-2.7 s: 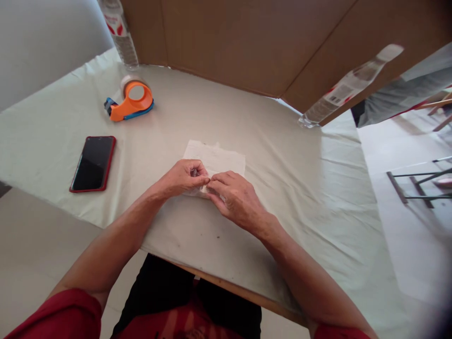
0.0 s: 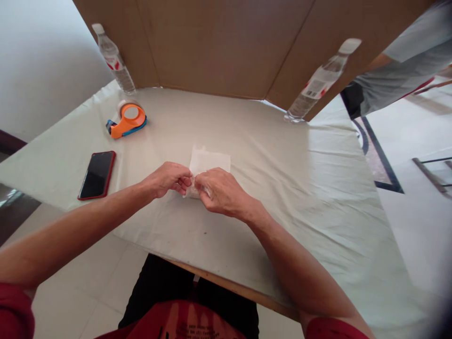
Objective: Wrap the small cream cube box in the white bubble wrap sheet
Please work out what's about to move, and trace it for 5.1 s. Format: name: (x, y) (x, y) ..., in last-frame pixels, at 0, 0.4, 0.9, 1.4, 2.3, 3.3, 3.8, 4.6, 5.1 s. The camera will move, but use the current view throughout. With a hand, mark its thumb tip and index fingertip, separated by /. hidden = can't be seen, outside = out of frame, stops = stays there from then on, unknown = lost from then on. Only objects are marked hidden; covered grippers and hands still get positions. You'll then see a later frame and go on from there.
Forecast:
small cream cube box: hidden hidden (202, 188) (205, 191) (201, 197) hidden hidden (200, 195) (198, 198)
white bubble wrap sheet: (209, 169) (209, 169) (210, 176) (208, 175) (198, 174) (197, 172) (200, 174) (200, 184) (197, 193)
left hand: (190, 178)/(189, 178) (193, 186)/(196, 187) (195, 186)/(202, 184) (199, 189)/(204, 183) (197, 191)/(199, 171) (197, 191)/(205, 185) (196, 190)/(206, 182) (198, 188)/(196, 170) (196, 192)/(193, 187)
right hand: (204, 190)/(199, 193) (210, 188)/(201, 193) (228, 190)/(232, 185) (214, 184)/(224, 168) (206, 192)/(203, 171) (213, 171)/(213, 163) (199, 164)/(204, 165) (196, 180)/(197, 182) (202, 202)/(191, 189)

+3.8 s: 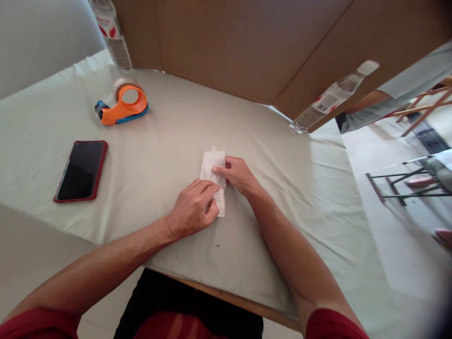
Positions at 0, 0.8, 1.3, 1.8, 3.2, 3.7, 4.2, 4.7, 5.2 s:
small cream cube box: hidden (216, 205) (213, 207) (215, 194) (213, 199) (213, 198) (211, 198) (213, 195) (215, 196)
white bubble wrap sheet: (213, 180) (216, 192) (212, 202) (215, 190) (213, 192) (213, 193) (211, 193) (213, 195) (215, 196)
left hand: (211, 198)/(222, 190) (211, 196)/(209, 174) (210, 201)/(207, 195) (210, 195)/(211, 173) (214, 197)/(211, 169) (213, 195)/(209, 167) (210, 190)/(207, 168) (210, 192)/(211, 185) (211, 192)/(211, 186)
right hand: (212, 167)/(216, 168) (219, 190)/(215, 191) (217, 212)/(207, 198) (217, 183)/(217, 187) (221, 186)/(214, 176) (221, 181)/(217, 171) (210, 194)/(212, 175) (217, 179)/(213, 175) (217, 179)/(217, 184)

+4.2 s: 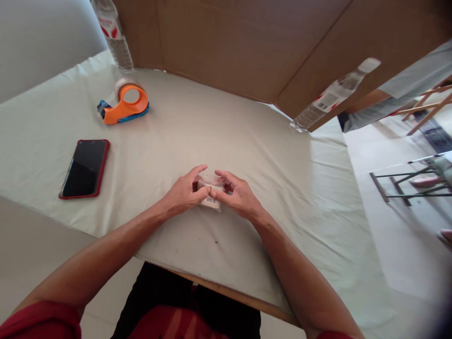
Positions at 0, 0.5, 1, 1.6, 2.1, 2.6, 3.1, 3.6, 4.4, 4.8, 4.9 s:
left hand: (209, 188)/(207, 167) (208, 190)/(210, 183) (209, 190)/(210, 184) (210, 189)/(209, 179) (201, 178)/(198, 169) (205, 180)/(203, 168) (201, 192)/(203, 182) (211, 196)/(212, 189) (214, 196)/(213, 188) stops
right hand: (209, 191)/(211, 173) (216, 177)/(212, 173) (215, 177)/(216, 182) (219, 184)/(217, 182) (228, 171)/(227, 169) (223, 188)/(216, 166) (222, 171)/(221, 162) (217, 173)/(215, 162) (220, 179)/(213, 176) (224, 184)/(210, 176) (232, 176)/(217, 167)

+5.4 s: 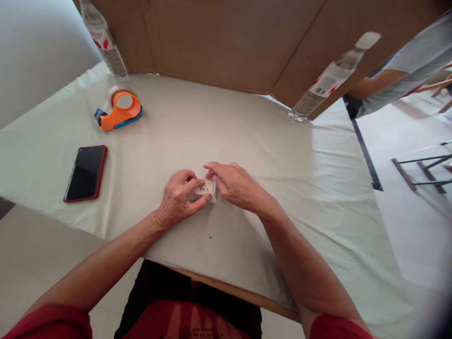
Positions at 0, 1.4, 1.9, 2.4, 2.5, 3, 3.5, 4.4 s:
small cream cube box: (206, 189) (202, 189) (202, 189) (204, 187) (203, 188) (207, 193) (207, 203) (213, 198)
white bubble wrap sheet: (206, 189) (201, 190) (201, 190) (202, 189) (201, 189) (207, 189) (213, 189) (210, 181)
left hand: (206, 192)/(204, 183) (193, 247)/(195, 246) (174, 193)/(178, 192) (195, 177)/(196, 171) (198, 181)/(198, 171) (201, 192)/(205, 168) (207, 189)/(210, 170) (188, 166)/(196, 164)
right hand: (216, 176)/(202, 168) (234, 222)/(232, 204) (236, 252)/(228, 250) (206, 190)/(202, 176) (204, 186)/(203, 178) (210, 168)/(211, 175) (229, 153)/(226, 159) (223, 164)/(225, 172)

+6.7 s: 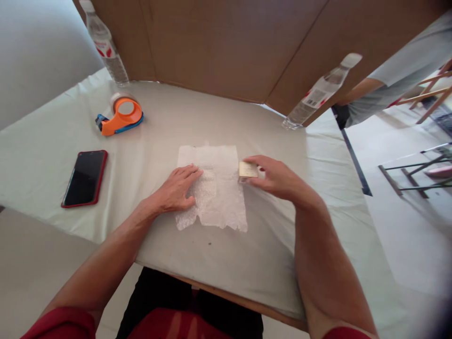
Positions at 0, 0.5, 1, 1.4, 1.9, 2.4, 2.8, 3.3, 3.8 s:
small cream cube box: (247, 171) (268, 175) (268, 175) (268, 175) (265, 175) (216, 182) (208, 188) (205, 188) (203, 190)
white bubble wrap sheet: (210, 186) (210, 187) (204, 194) (206, 186) (206, 188) (205, 189) stops
left hand: (190, 197)/(204, 174) (197, 202)/(204, 173) (193, 205)/(195, 168) (194, 208)/(200, 179) (199, 207)/(204, 183) (200, 213)/(205, 174) (199, 212)/(204, 173) (198, 212)/(204, 173) (193, 198)/(201, 171)
right hand: (243, 179)/(239, 164) (226, 201)/(218, 174) (216, 209)/(209, 182) (215, 202)/(212, 181) (269, 180)/(266, 167) (218, 191)/(214, 178) (208, 197)/(204, 180) (205, 197)/(202, 181) (210, 203)/(208, 184)

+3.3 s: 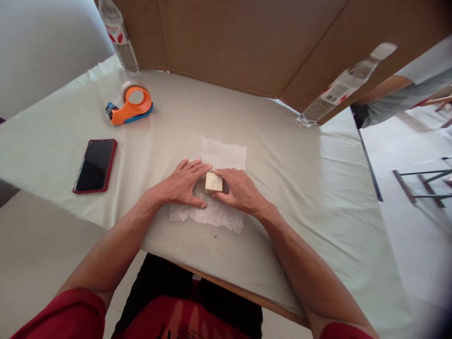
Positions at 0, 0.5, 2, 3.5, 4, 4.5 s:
white bubble wrap sheet: (211, 184) (211, 183) (215, 170) (214, 169) (215, 168) (219, 168)
left hand: (205, 206)/(213, 168) (201, 191)/(210, 165) (210, 181)/(203, 184) (191, 173)/(189, 169) (191, 178)/(180, 176) (202, 173)/(193, 175)
right hand: (213, 191)/(210, 176) (219, 197)/(217, 179) (223, 177)/(221, 182) (212, 189)/(207, 187) stops

